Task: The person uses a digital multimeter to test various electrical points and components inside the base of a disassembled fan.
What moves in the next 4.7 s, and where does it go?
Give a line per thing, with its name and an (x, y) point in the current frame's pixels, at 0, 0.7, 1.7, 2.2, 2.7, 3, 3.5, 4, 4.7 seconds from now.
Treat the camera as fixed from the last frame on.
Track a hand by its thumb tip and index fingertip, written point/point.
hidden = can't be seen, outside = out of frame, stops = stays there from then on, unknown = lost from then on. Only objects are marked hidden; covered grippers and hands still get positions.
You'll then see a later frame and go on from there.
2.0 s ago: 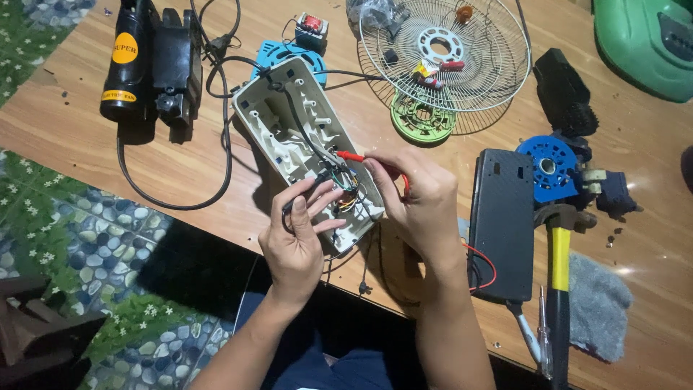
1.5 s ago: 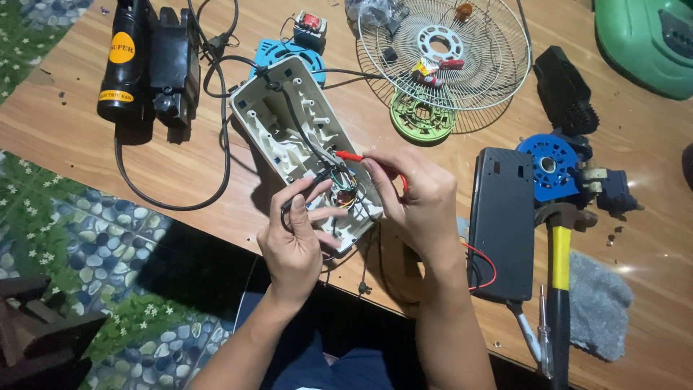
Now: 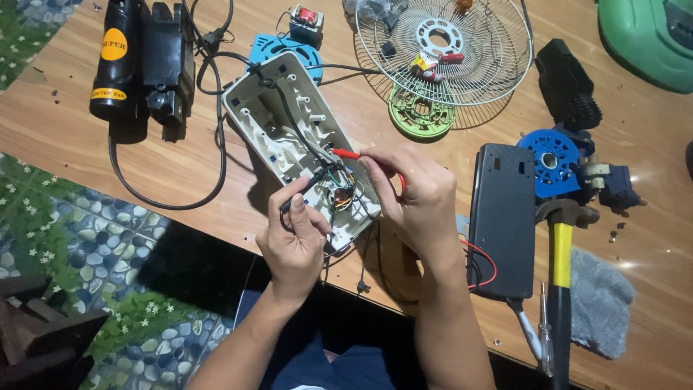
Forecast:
red multimeter probe: (351, 155) (349, 154) (346, 151) (344, 145) (345, 144) stops
black multimeter probe: (309, 185) (308, 188) (315, 176) (311, 175) (310, 173) (310, 169) stops
left hand: (296, 197)/(312, 179) (305, 194)/(315, 174) (317, 189)/(322, 168) (313, 184)/(319, 162) (312, 180)/(319, 159) (315, 182)/(314, 157) stops

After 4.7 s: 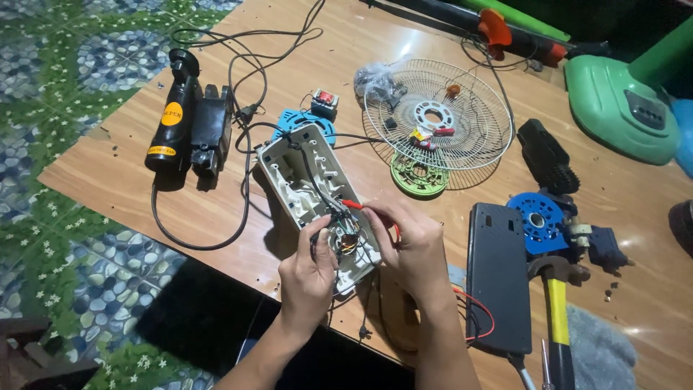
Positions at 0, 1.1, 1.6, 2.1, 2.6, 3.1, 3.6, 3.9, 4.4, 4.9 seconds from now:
left hand: (328, 238)/(328, 218) (329, 240)/(329, 219) (320, 241)/(322, 221) (317, 239)/(322, 221) (310, 238)/(323, 225) (295, 239)/(316, 226) (301, 243)/(320, 230) (313, 241)/(327, 228) (317, 236)/(330, 224) (320, 235)/(331, 221)

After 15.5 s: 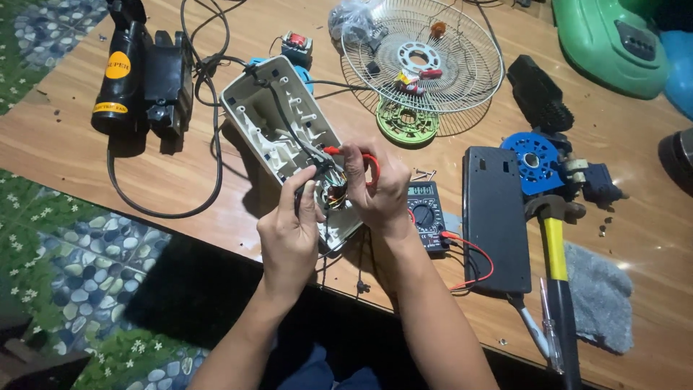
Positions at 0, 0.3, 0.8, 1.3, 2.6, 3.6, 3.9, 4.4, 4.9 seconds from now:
red multimeter probe: (335, 151) (332, 150) (331, 148) (330, 149) (370, 193) (374, 217) (369, 221) (368, 225) (367, 226)
black multimeter probe: (311, 179) (310, 179) (308, 178) (307, 179) (287, 210) (297, 207) (299, 211) stops
left hand: (312, 187)/(320, 170) (310, 188)/(317, 168) (308, 187)/(315, 168) (307, 188)/(315, 169) (292, 212)/(296, 186) (309, 206)/(313, 181) (307, 212)/(309, 186) stops
right hand: (347, 145)/(340, 152) (345, 143)/(339, 152) (343, 143)/(336, 152) (344, 144)/(336, 154) (389, 185)/(374, 200) (395, 222)/(379, 223) (392, 223)/(379, 226) (392, 227)/(378, 229) (390, 228)/(377, 231)

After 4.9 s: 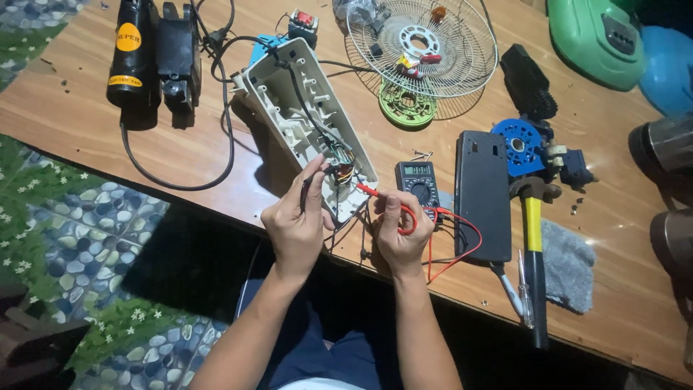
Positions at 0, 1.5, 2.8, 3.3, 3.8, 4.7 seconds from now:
left hand: (320, 177)/(322, 155) (325, 175)/(328, 154) (328, 175)/(331, 153) (328, 178)/(332, 157) (330, 180)/(334, 158) (329, 182)/(337, 165)

